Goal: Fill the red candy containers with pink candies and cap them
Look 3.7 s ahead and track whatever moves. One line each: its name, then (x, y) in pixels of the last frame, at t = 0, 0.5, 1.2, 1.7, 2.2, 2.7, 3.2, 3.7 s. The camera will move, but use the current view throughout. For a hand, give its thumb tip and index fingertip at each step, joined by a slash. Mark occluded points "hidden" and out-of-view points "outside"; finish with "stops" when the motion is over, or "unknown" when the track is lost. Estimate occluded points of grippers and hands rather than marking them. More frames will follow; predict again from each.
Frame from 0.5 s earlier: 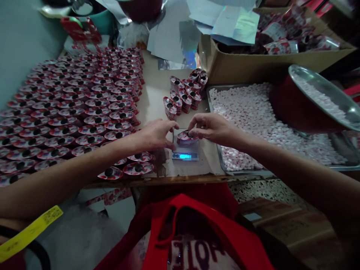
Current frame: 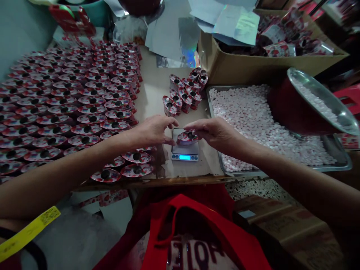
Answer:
red oval candy container: (187, 137) (191, 136) (194, 131) (149, 123) (146, 123) (143, 123) stops
red oval candy container: (169, 106) (169, 106) (169, 106) (166, 110) (189, 143) (190, 143) stops
left hand: (175, 144)/(177, 127) (180, 143)/(182, 127) (197, 133)/(191, 130) (148, 125)/(154, 121) (162, 136)/(166, 128) (170, 138)/(171, 121) (188, 146)/(186, 140) (195, 143)/(193, 140)
right hand: (193, 133)/(183, 133) (212, 109)/(219, 116) (195, 102)/(196, 107) (165, 111)/(170, 113) (202, 136)/(203, 135) (217, 132)/(215, 131) (232, 142)/(231, 128) (232, 135)/(231, 132)

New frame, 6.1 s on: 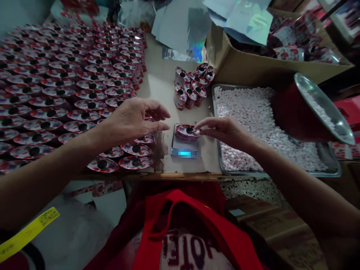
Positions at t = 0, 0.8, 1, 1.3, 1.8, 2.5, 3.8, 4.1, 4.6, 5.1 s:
red oval candy container: hidden (192, 132) (192, 127) (170, 105) (150, 93) (142, 98) stops
red oval candy container: (180, 97) (180, 97) (180, 97) (180, 97) (181, 108) (187, 130) stops
left hand: (171, 125)/(168, 119) (191, 139)/(198, 126) (194, 132)/(202, 127) (176, 110)/(175, 105) (154, 99)/(147, 94) (134, 81)/(133, 76) (158, 104)/(161, 99) (178, 127)/(185, 120) (177, 122)/(179, 110) (177, 136)/(186, 119)

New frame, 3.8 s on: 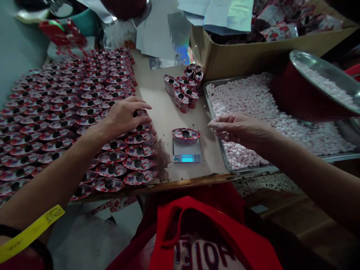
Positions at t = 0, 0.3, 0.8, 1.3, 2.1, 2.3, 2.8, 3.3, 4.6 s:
red oval candy container: (186, 136) (184, 135) (184, 135) (186, 136) (186, 136) (190, 135) (140, 102) hidden (140, 105)
red oval candy container: (181, 100) (181, 100) (181, 100) (181, 100) (181, 100) (181, 99) (183, 137) (187, 142) (239, 92)
left hand: (152, 116)/(154, 110) (174, 136)/(180, 127) (172, 132)/(172, 118) (177, 143)/(182, 125) (179, 146)/(183, 127) (190, 145)/(192, 133) (144, 103)/(142, 98) (151, 113)/(154, 104) (243, 110)/(245, 111)
right hand: (208, 125)/(212, 128) (180, 135)/(186, 133) (215, 108)/(213, 102) (209, 107)/(212, 112) (192, 92)/(195, 100) (181, 100)/(185, 99) (184, 138)/(193, 141) (224, 126)/(219, 114) (240, 101)/(240, 104)

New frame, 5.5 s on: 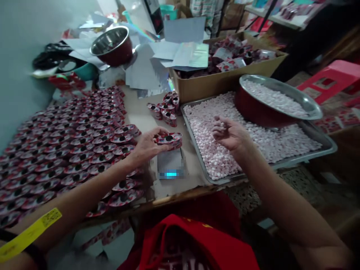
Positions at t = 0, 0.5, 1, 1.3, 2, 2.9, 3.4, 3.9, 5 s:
red oval candy container: (168, 140) (162, 154) (162, 154) (162, 154) (160, 155) (131, 111) (133, 126) hidden (127, 126)
red oval candy container: (170, 118) (170, 118) (170, 118) (170, 118) (170, 118) (165, 119) (160, 156) stops
left hand: (174, 146)/(171, 136) (141, 154)/(138, 141) (137, 146)/(136, 138) (155, 154)/(155, 142) (154, 156)/(156, 144) (134, 115)/(134, 108) (141, 128)/(140, 120) (152, 143)/(154, 137) (165, 152)/(164, 151)
right hand: (216, 121)/(218, 117) (189, 130)/(186, 127) (181, 134)/(180, 133) (167, 143)/(169, 143) (161, 153)/(154, 150) (166, 120)/(168, 121) (169, 154)/(170, 155) unknown

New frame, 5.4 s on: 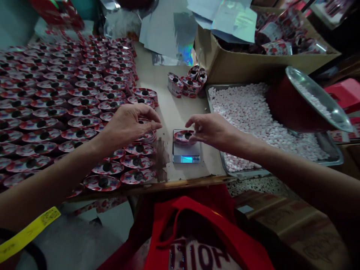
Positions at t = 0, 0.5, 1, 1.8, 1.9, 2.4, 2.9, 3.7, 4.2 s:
red oval candy container: (185, 137) (189, 138) (187, 138) (188, 137) (188, 137) (193, 137) (150, 80) (149, 85) (149, 85)
red oval candy container: (175, 85) (175, 85) (175, 85) (175, 85) (175, 85) (175, 85) (173, 82) (190, 141) (190, 141)
left hand: (163, 124)/(161, 125) (179, 132)/(175, 122) (178, 143)/(177, 130) (174, 141)/(177, 123) (176, 143)/(179, 125) (196, 140)/(194, 134) (151, 82)/(151, 79) (166, 114)/(167, 103) (177, 140)/(181, 126)
right hand: (190, 140)/(185, 131) (207, 117)/(220, 122) (195, 135)/(186, 137) (234, 109)/(237, 98) (228, 115)/(228, 102) (209, 91)/(207, 86) (172, 85)/(173, 84) (220, 133)/(218, 122) (206, 123)/(211, 123)

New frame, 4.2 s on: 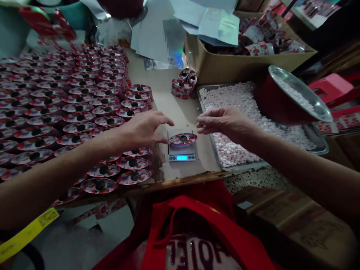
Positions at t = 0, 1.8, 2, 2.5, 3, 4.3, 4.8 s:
red oval candy container: (183, 140) (138, 72) (138, 79) (137, 81) (139, 81) hidden hidden
red oval candy container: (181, 89) (177, 88) (177, 90) (181, 139) stops
left hand: (170, 139)/(174, 126) (141, 79)/(140, 73) (140, 84)/(144, 80) (151, 98)/(153, 92) (173, 134)/(174, 121) (170, 142)/(172, 128) (162, 146)/(171, 125)
right hand: (195, 122)/(200, 121) (180, 89)/(181, 89) (180, 91)/(182, 94) (181, 141)/(184, 139) (207, 127)/(207, 123) (220, 128)/(217, 127) (232, 123)/(237, 124)

